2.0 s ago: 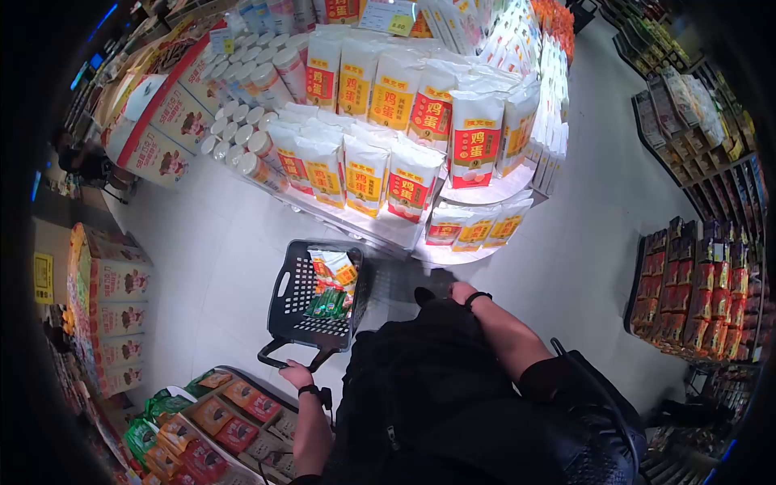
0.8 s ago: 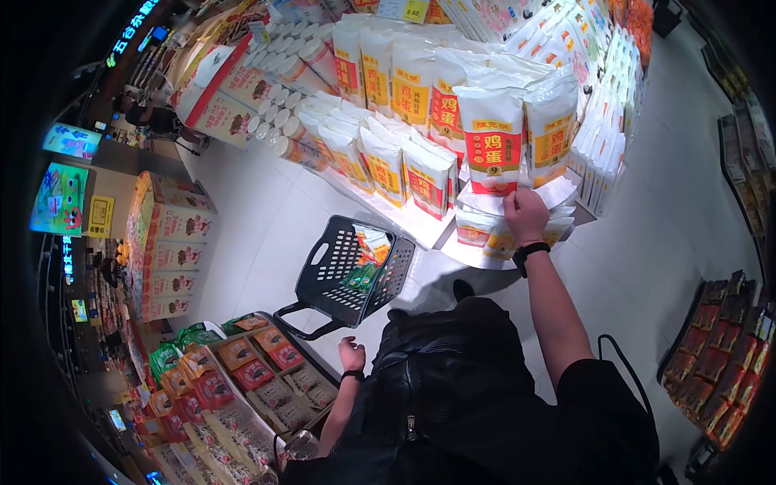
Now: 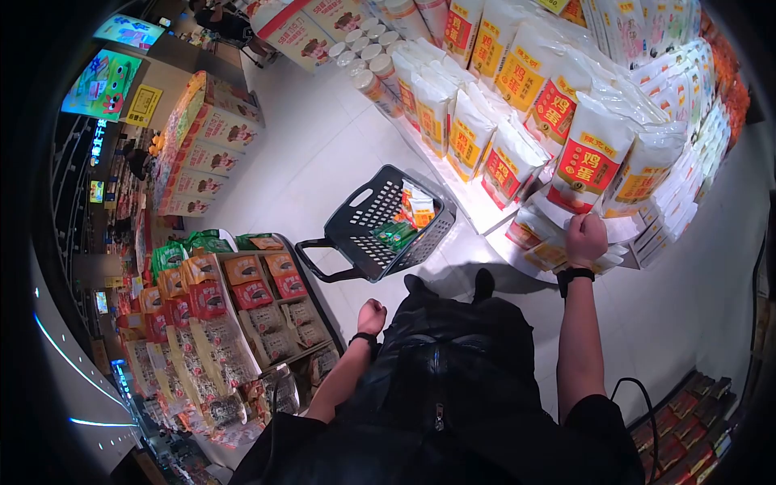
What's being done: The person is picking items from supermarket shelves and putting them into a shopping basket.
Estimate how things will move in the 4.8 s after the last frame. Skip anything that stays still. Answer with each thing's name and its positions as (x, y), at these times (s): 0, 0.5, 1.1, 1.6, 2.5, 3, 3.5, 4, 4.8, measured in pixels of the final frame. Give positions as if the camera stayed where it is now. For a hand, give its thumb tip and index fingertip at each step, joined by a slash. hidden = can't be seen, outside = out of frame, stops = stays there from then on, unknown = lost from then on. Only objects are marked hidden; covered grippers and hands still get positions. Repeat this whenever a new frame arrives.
left hand: (383, 309)/(379, 310) (384, 315)/(381, 315) (386, 315)/(383, 313) (388, 320)/(386, 317) (389, 327)/(388, 326) (388, 331)/(387, 329) (387, 331)/(383, 330) (370, 321)/(368, 320) (312, 252)/(312, 252)
right hand: (582, 214)/(583, 227) (580, 215)/(582, 228) (580, 215)/(582, 229) (581, 215)/(582, 228) (580, 216)/(582, 230) (581, 217)/(583, 231) (580, 216)/(581, 230) (578, 216)/(580, 230) (489, 296)/(491, 305)

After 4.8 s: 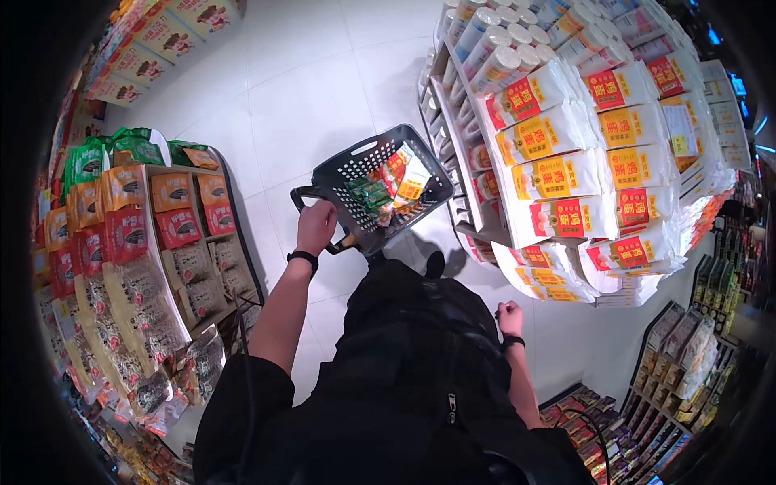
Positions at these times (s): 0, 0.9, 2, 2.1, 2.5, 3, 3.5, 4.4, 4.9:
black wheeled shopping basket: (382, 187) (382, 184) (385, 182) (384, 181) (383, 181) (384, 186) (376, 193) (370, 189) (365, 190)
left hand: (333, 215)/(333, 213) (337, 214)/(335, 216) (363, 232)/(359, 230) (361, 244)/(355, 239) (338, 250)/(324, 233) (365, 262)/(347, 247) (380, 274)/(361, 266) (376, 249)/(369, 256) (371, 251)/(366, 254)
right hand: (502, 303)/(502, 311) (474, 312)/(479, 318) (469, 324)/(474, 328) (468, 324)/(473, 328) (467, 325)/(474, 331) (466, 320)/(472, 325) (489, 298)/(491, 303) (580, 216)/(577, 212) (463, 205)/(460, 202)

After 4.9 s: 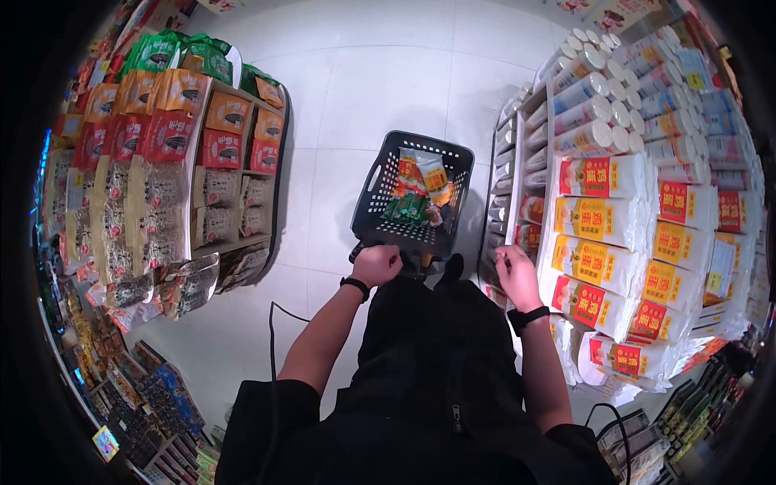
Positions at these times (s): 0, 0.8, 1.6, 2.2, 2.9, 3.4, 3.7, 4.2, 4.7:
white noodle pack with yellow label: (433, 175) (421, 150) (416, 158) (417, 165) (424, 161) (529, 249) (588, 287) (613, 296) (602, 297)
white noodle pack with red label: hidden hidden hidden hidden (424, 162) (526, 222) (585, 266) (606, 262) (590, 262)
left hand: (399, 258)/(393, 259) (390, 248)/(389, 246) (383, 248)/(380, 246) (382, 244)/(376, 244) (388, 249)/(386, 249) (490, 275)/(490, 248) (550, 296)/(544, 264) (574, 297)/(570, 263) (574, 295)/(572, 237)
right hand: (503, 256)/(502, 252) (427, 155)/(423, 150) (422, 158)/(420, 156) (421, 156)/(423, 157) (447, 174)/(448, 174) (556, 261)/(556, 259) (611, 293)/(610, 291) (634, 292)/(632, 291) (619, 283)/(617, 285)

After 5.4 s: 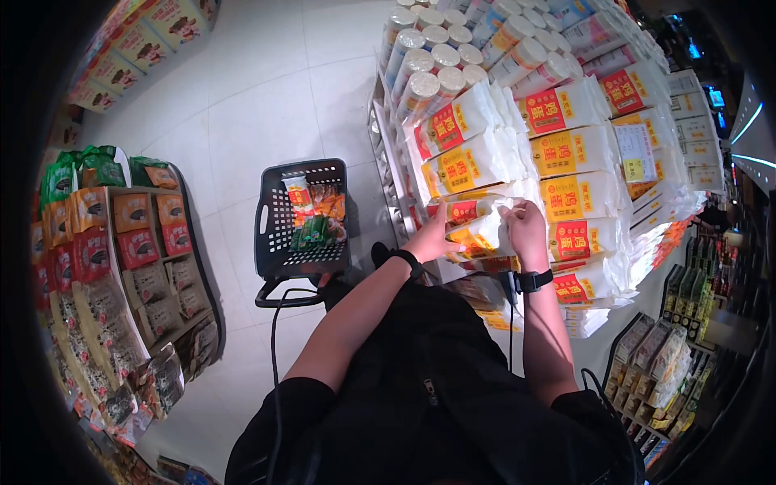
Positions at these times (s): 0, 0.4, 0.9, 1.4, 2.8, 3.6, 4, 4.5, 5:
white noodle pack with yellow label: (480, 234) (473, 256) (486, 263) (491, 258) hidden hidden hidden (489, 255) (489, 255)
white noodle pack with red label: (298, 195) (298, 195) (298, 195) (298, 195) (298, 195) (301, 200) (294, 207) (330, 235) (435, 299)
left hand: (461, 248)/(441, 201) (461, 261)/(452, 237) (469, 266)/(458, 256) (472, 277)/(467, 269) (272, 295)/(259, 287) (266, 290)/(259, 283) (264, 293)/(255, 285) (283, 288)/(262, 262) (419, 320)/(435, 304)
right hand: (506, 210)/(511, 207) (497, 262)/(502, 258) (526, 259)/(528, 263) (538, 251)/(545, 246) (297, 193)/(300, 191) (300, 183)/(300, 186) (292, 206)/(293, 208) (334, 257)/(330, 262) (465, 347)/(457, 345)

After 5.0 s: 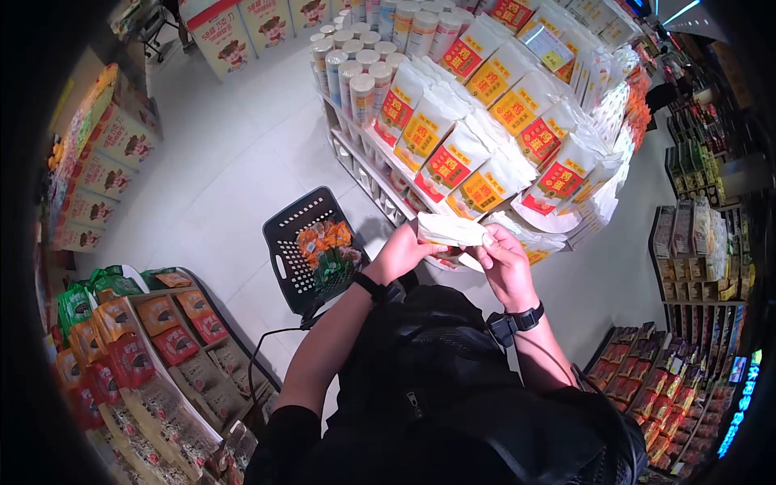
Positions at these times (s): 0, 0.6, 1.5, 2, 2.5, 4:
black wheeled shopping basket: (315, 251) (315, 251) (315, 251) (315, 251) (310, 245) (256, 242)
white noodle pack with red label: (451, 232) (486, 192) (475, 195) (466, 200) (466, 200) hidden
left hand: (445, 247)/(450, 228) (479, 195)/(481, 182) (423, 225)/(420, 219) (330, 322)/(313, 314) (323, 309)/(308, 304) (252, 285)/(241, 296)
right hand: (488, 234)/(481, 237) (520, 198)/(515, 199) (514, 179)/(524, 185) (473, 187)/(477, 187) (366, 268)/(363, 261) (254, 276)/(257, 265)

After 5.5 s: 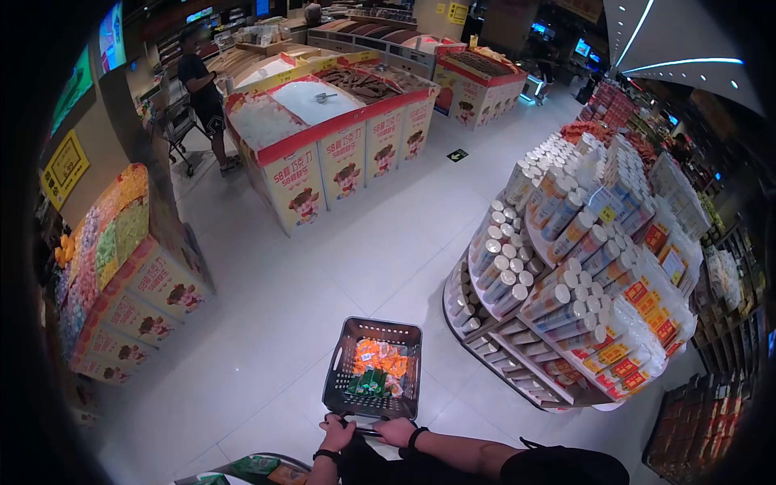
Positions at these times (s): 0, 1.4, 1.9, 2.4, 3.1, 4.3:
black wheeled shopping basket: (375, 369) (404, 261) (418, 231) (430, 209) (449, 190) (487, 163)
left hand: (355, 424)/(337, 418) (382, 268)/(370, 261) (402, 224)/(388, 224) (418, 195)/(406, 197) (439, 163)/(428, 163) (482, 136)/(473, 137)
right hand: (377, 439)/(380, 432) (407, 272)/(406, 271) (421, 231)/(420, 231) (435, 201)/(435, 204) (453, 170)/(451, 174) (492, 143)/(491, 145)

